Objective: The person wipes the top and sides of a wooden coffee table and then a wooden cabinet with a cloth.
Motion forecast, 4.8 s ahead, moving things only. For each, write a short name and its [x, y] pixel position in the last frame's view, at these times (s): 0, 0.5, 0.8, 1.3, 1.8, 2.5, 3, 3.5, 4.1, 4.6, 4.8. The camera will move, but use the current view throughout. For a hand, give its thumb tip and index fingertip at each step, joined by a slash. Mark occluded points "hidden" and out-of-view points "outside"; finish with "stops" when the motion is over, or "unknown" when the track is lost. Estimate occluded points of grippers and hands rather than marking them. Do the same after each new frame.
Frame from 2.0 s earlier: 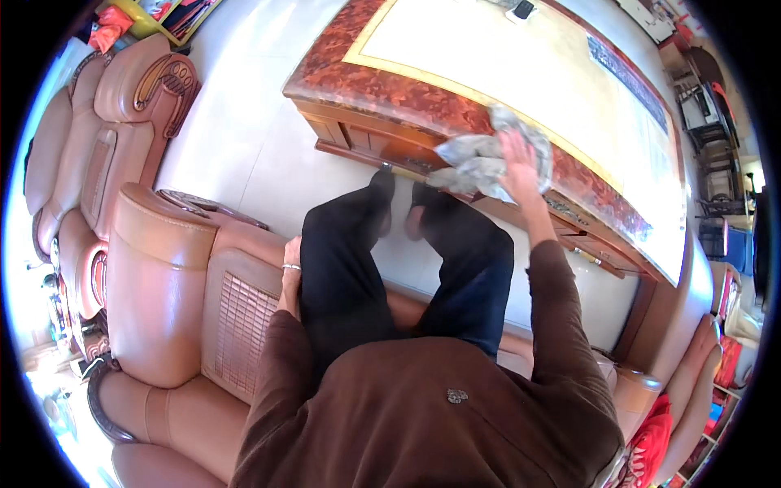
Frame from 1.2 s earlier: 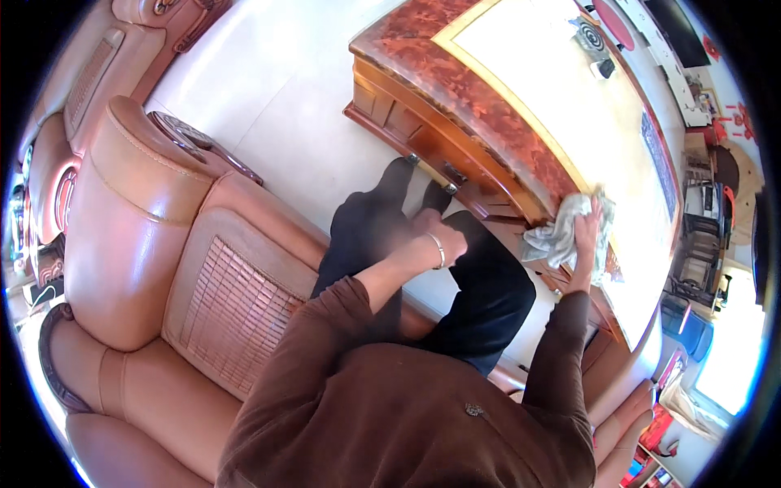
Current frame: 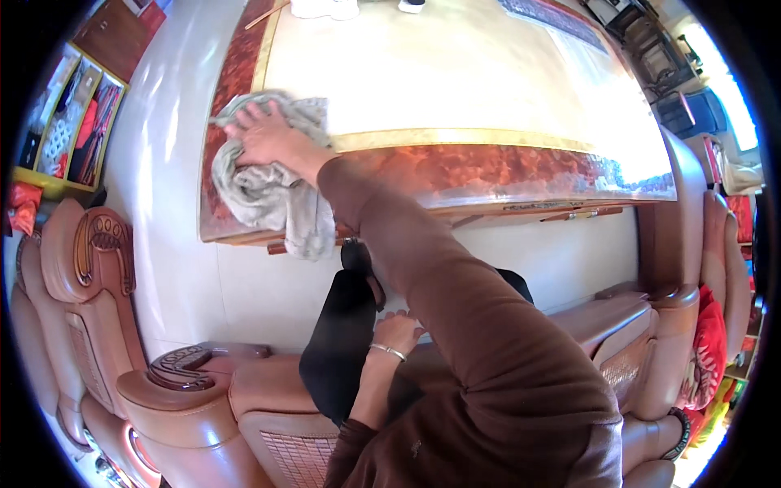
grey cleaning cloth: [275, 171] [415, 110] [489, 110] [571, 158] [522, 160] [413, 173] [289, 174] [301, 184] [537, 193] [426, 308] [421, 318]
left hand: [421, 324]/[415, 312] [389, 332]/[378, 321] [381, 330]/[370, 318] [406, 310]/[403, 299] [499, 249]/[496, 248] [494, 308]/[498, 297] [493, 307]/[501, 288] [475, 293]/[480, 280] [472, 245]/[464, 217] [457, 296]/[448, 250] [420, 347]/[415, 304]
right hand: [235, 165]/[229, 124] [404, 76]/[412, 40] [489, 80]/[501, 51] [580, 131]/[599, 120] unknown

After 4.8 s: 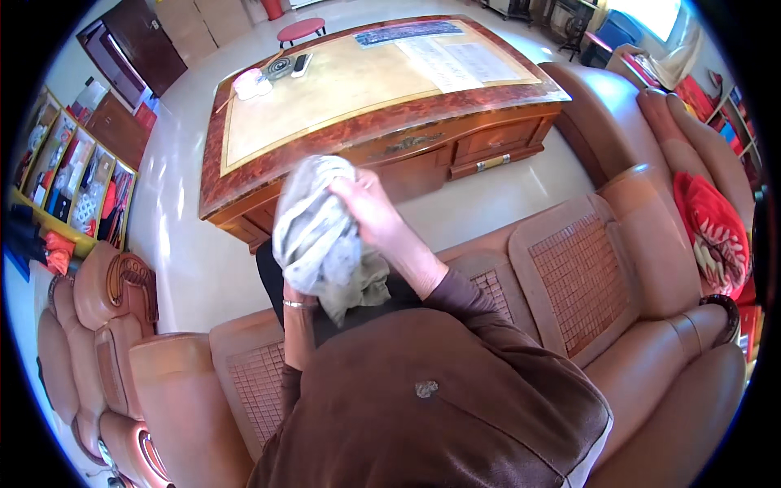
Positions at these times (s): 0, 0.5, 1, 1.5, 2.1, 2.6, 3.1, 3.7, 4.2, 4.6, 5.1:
grey cleaning cloth: [322, 234] [345, 247] [360, 243] [353, 105] [352, 114] [353, 124] [234, 186] [320, 97] [430, 64] [493, 101] [373, 125]
left hand: [311, 238]/[309, 218] [323, 247]/[326, 223] [332, 242]/[331, 224] [311, 135]/[309, 134] [368, 223]/[367, 209] [387, 232]/[381, 224] [371, 242]/[374, 232] [369, 258]/[370, 258] [363, 226]/[360, 229] [366, 240]/[365, 241] [373, 223]/[377, 209]
right hand: [332, 183]/[320, 179] [363, 239]/[358, 209] [362, 223]/[364, 215] [361, 86]/[361, 75] [377, 150]/[399, 118] [336, 137]/[361, 110] [231, 193]/[225, 184] [329, 95]/[325, 88] [435, 65]/[438, 59] [495, 108]/[502, 99] [365, 137]/[367, 121]

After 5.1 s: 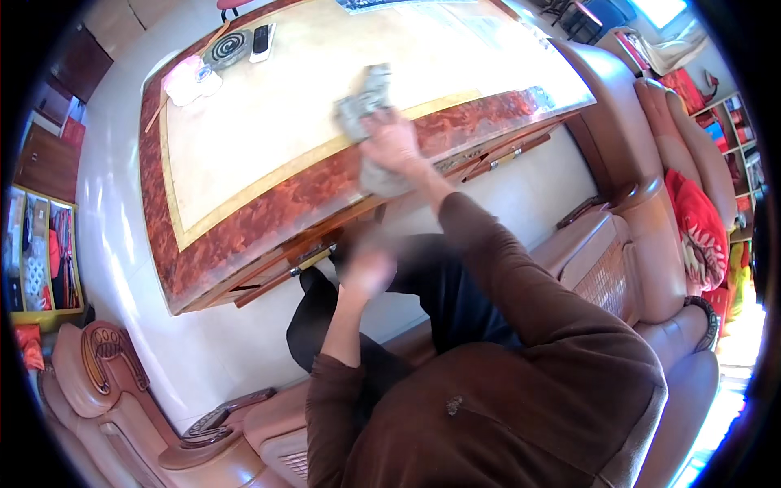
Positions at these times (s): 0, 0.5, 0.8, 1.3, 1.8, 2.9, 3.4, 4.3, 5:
grey cleaning cloth: [372, 126] [197, 246] [209, 250] [427, 120] [499, 93] [265, 200] [206, 252] [307, 196] [427, 131]
left hand: [385, 256]/[388, 237] [383, 273]/[375, 256] [369, 269]/[365, 256] [370, 270]/[366, 258] [378, 271]/[369, 260] [401, 241]/[404, 232] [418, 210]/[413, 191] [350, 286]/[339, 269] [406, 179]/[405, 142]
right hand: [364, 144]/[363, 119] [218, 277]/[206, 253] [252, 264]/[238, 248] [462, 145]/[461, 118] [516, 105]/[521, 97] [305, 222]/[259, 201] [233, 267]/[187, 265] [353, 204]/[332, 189] [456, 148]/[451, 127]

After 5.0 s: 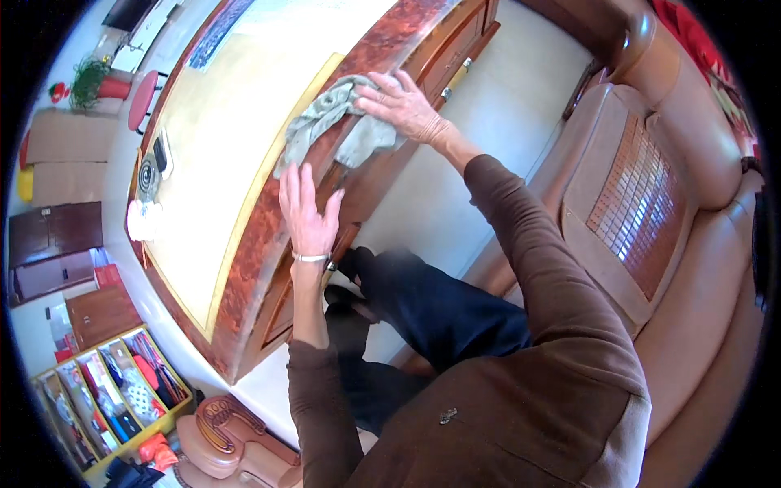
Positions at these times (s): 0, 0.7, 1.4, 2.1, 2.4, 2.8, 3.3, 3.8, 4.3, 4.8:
grey cleaning cloth: [339, 120] [391, 84] [397, 126] [458, 53] [449, 52] [418, 94] [374, 182] [388, 129] [362, 203] [397, 151]
left hand: [336, 192]/[307, 163] [359, 114]/[332, 85] [350, 125]/[325, 93] [346, 134]/[319, 99] [345, 135]/[319, 98] [351, 126]/[325, 92] [353, 117]/[328, 86] [358, 105]/[340, 80] [351, 109]/[330, 81] [349, 110]/[330, 80]
right hand: [383, 113]/[358, 100] [382, 102]/[407, 83] [363, 130]/[364, 122] outside [466, 1]/[464, 2] [391, 96]/[399, 85] [344, 199]/[347, 179] [354, 160]/[355, 140] [333, 225]/[327, 218] [388, 148]/[391, 140]

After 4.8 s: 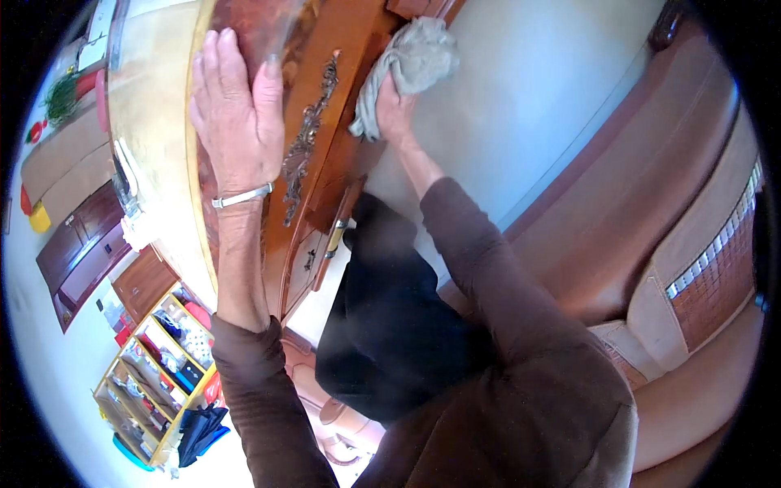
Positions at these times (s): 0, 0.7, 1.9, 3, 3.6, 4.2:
grey cleaning cloth: [406, 67] [393, 139] [422, 8] outside [397, 35] outside
left hand: [275, 66]/[234, 29] [263, 72]/[223, 37] [269, 100]/[226, 61] [276, 105]/[231, 65] [279, 90]/[234, 51] [263, 103]/[215, 62]
right hand: [391, 66]/[397, 51] [363, 163]/[371, 153] [376, 44]/[422, 10] outside [361, 67]/[370, 40] outside

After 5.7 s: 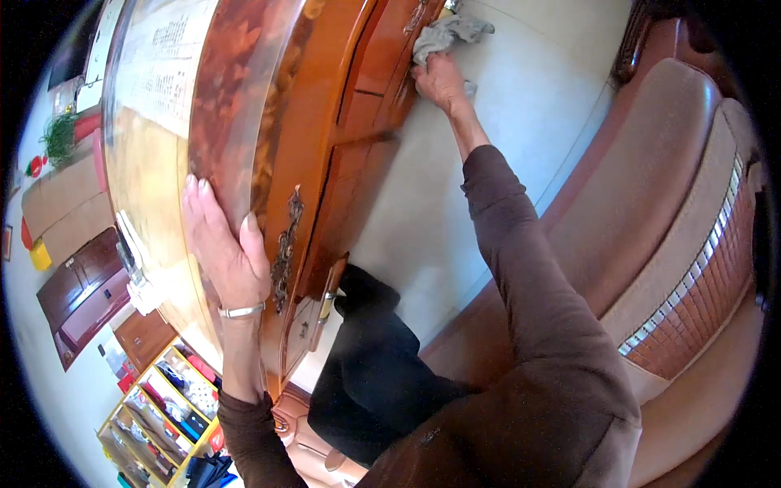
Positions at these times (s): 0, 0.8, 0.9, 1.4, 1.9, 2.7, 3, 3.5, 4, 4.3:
grey cleaning cloth: [447, 43] [402, 158] [399, 142] [397, 123] [428, 150] [349, 333] [340, 323] [328, 274] [309, 322] [323, 272]
left hand: [244, 217]/[202, 180] [282, 164]/[232, 134] [278, 167]/[228, 139] [270, 180]/[220, 147] [290, 154]/[241, 124] [340, 333]/[343, 318] [313, 318]/[308, 299] [319, 276]/[321, 255] [293, 327]/[298, 309] [308, 251]/[311, 247]
right hand: [415, 68]/[424, 57] [380, 170]/[385, 161] [381, 165]/[385, 150] [389, 142]/[381, 127] [425, 138]/[425, 121] [229, 326]/[190, 280] [241, 248]/[210, 214] [231, 264]/[203, 233] stops

